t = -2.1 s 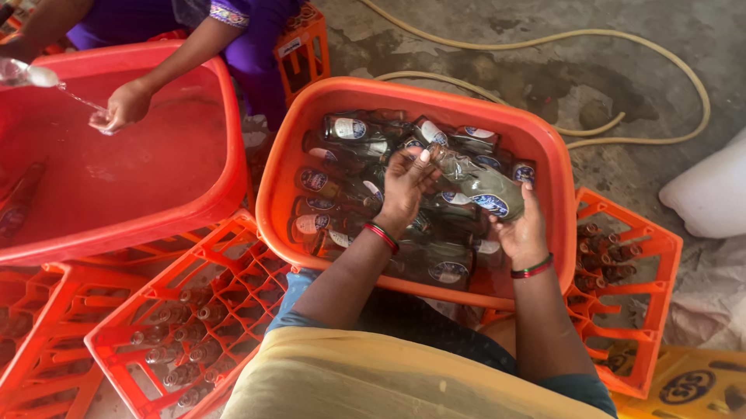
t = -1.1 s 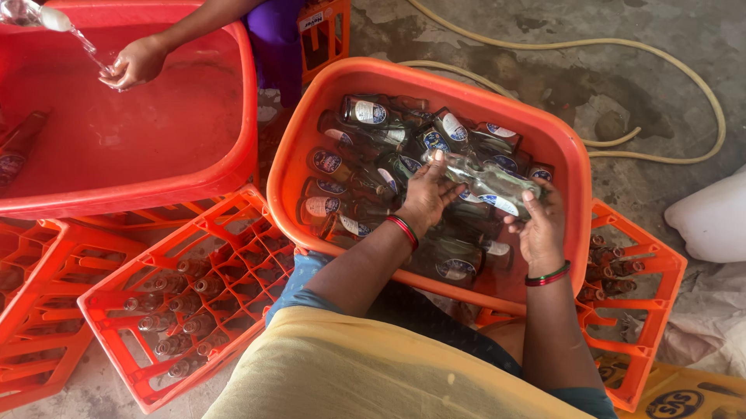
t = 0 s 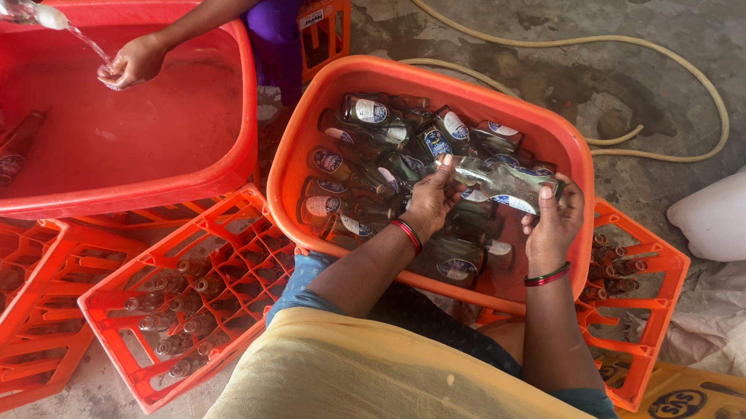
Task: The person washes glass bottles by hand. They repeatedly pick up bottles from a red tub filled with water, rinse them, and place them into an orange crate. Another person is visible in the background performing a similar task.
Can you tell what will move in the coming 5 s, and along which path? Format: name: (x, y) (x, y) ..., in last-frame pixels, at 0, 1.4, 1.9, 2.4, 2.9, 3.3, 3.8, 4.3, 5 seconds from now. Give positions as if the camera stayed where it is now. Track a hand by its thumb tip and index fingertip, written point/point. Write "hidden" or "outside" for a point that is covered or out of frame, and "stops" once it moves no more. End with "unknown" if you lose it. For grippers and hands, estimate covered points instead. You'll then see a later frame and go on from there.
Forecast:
clear glass bottle with blue and white label: (506, 183) (510, 182) (512, 180) (512, 181) (514, 180) (519, 181) (525, 181) (528, 182) (516, 173)
left hand: (446, 158)/(452, 173) (449, 161)/(454, 175) (450, 158)/(456, 174) (450, 157)/(454, 175) (452, 157)/(455, 176) (454, 158)/(460, 177) (457, 159)/(468, 181) (461, 160)/(474, 183) (470, 161)/(480, 166)
right hand: (546, 187)/(558, 176) (551, 184)/(564, 171) (553, 181)/(568, 168) (554, 182)/(569, 169) (556, 180)/(571, 168) (556, 177)/(575, 166) (551, 173)/(578, 158) (546, 176)/(578, 158) (570, 175)/(576, 170)

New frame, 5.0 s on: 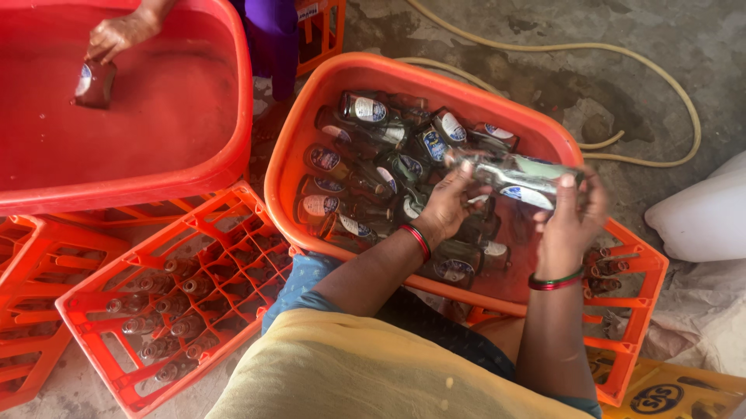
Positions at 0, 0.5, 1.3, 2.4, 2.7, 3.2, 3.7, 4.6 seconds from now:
clear glass bottle with blue and white label: (515, 177) (500, 163) (713, 285) (605, 302) (589, 302) (602, 284) hidden hidden
clear glass bottle with blue and white label: (343, 168) (343, 168) (343, 168) (343, 168) (343, 168) (348, 161) (354, 154) (436, 145)
left hand: (469, 165)/(478, 170) (498, 211)/(487, 140) (466, 178)/(470, 175) (447, 198)/(449, 195) (445, 197)/(445, 193) (433, 187)/(433, 183) (353, 119)/(354, 118) (439, 172)/(421, 117)
right hand: (569, 180)/(573, 174) (543, 168)/(554, 144) outside (615, 295)/(631, 302) (600, 304)/(608, 309) (606, 279)/(609, 277) (396, 192)/(393, 183) (454, 134)/(452, 129)

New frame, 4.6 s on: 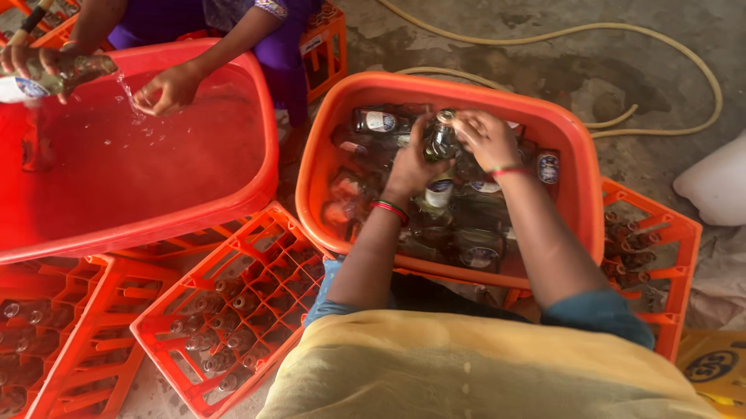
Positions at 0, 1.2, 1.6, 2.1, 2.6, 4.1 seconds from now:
clear glass bottle with blue and white label: (441, 140) (494, 165) (496, 168) (496, 165) (497, 170) (512, 180)
left hand: (448, 165)/(422, 116) (449, 152)/(432, 158) (450, 153)/(432, 163) (448, 154)/(444, 161) (448, 157)/(453, 162) (462, 151)/(463, 155)
right hand: (456, 126)/(454, 122) (518, 163)/(540, 148) (522, 160)/(536, 149) (500, 172)/(552, 143) (495, 179)/(559, 146) (555, 177)/(525, 177)

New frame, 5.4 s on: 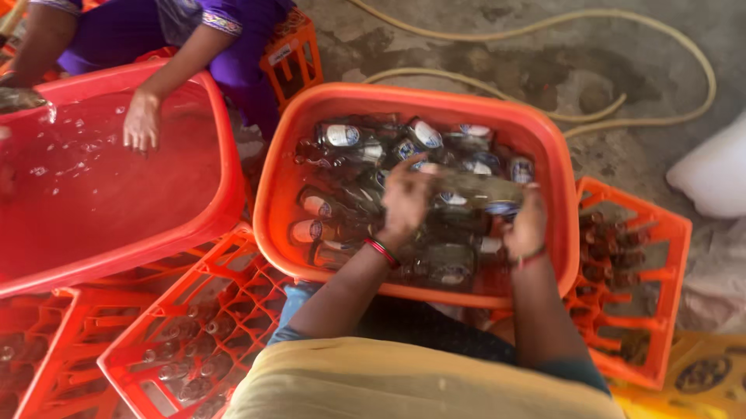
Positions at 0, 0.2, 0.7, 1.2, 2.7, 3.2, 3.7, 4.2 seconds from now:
clear glass bottle with blue and white label: (480, 190) (476, 194) (476, 189) (462, 195) (473, 186) stops
right hand: (529, 185)/(507, 187) (522, 186)/(502, 188) (527, 186)/(512, 188) (521, 184)/(518, 184) (512, 177)/(510, 180) (512, 176)/(512, 178) stops

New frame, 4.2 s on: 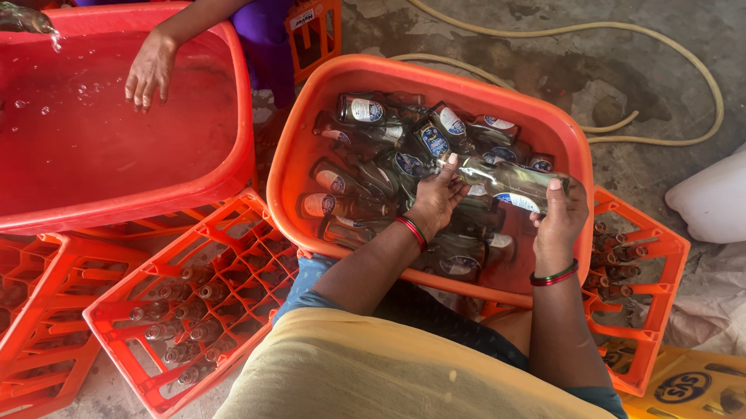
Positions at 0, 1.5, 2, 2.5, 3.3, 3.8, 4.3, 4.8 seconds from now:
clear glass bottle with blue and white label: (512, 183) (512, 183) (514, 182) (516, 181) (523, 182) (522, 182) (527, 182) (505, 177)
left hand: (453, 158)/(455, 173) (456, 159)/(455, 176) (457, 159)/(456, 176) (457, 159)/(456, 177) (460, 162)/(463, 182) (460, 164)/(463, 184) (464, 162)/(465, 181) (474, 159)/(471, 136)
right hand: (555, 178)/(554, 177) (556, 180)/(558, 175) (557, 178)/(563, 170) (556, 178)/(563, 169) (561, 176)/(574, 162) (542, 179)/(595, 161) (564, 177)/(600, 165) (550, 187)/(518, 183)

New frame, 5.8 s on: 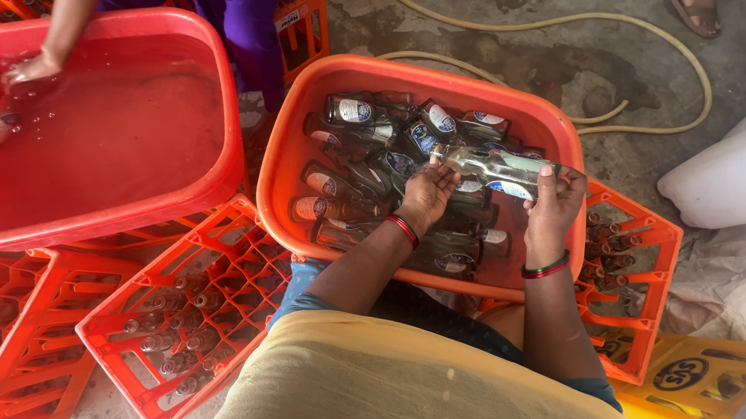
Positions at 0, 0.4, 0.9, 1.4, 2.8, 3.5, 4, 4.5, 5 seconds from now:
clear glass bottle with blue and white label: (499, 170) (498, 170) (503, 172) (508, 172) (592, 219) (563, 258) hidden hidden hidden
left hand: (436, 165)/(442, 161) (435, 163)/(443, 161) (438, 165)/(446, 164) (442, 166)/(453, 166) (560, 240)/(582, 193) (442, 178)/(436, 164) (331, 150)/(324, 145) (344, 175)/(341, 164) (339, 175)/(342, 152)
right hand: (547, 166)/(558, 171) (547, 167)/(559, 171) (549, 167)/(563, 169) (546, 166)/(568, 165) (594, 224)/(634, 196) (553, 254)/(568, 245) (550, 256)/(558, 256) (490, 180)/(492, 170) (453, 208)/(451, 199)

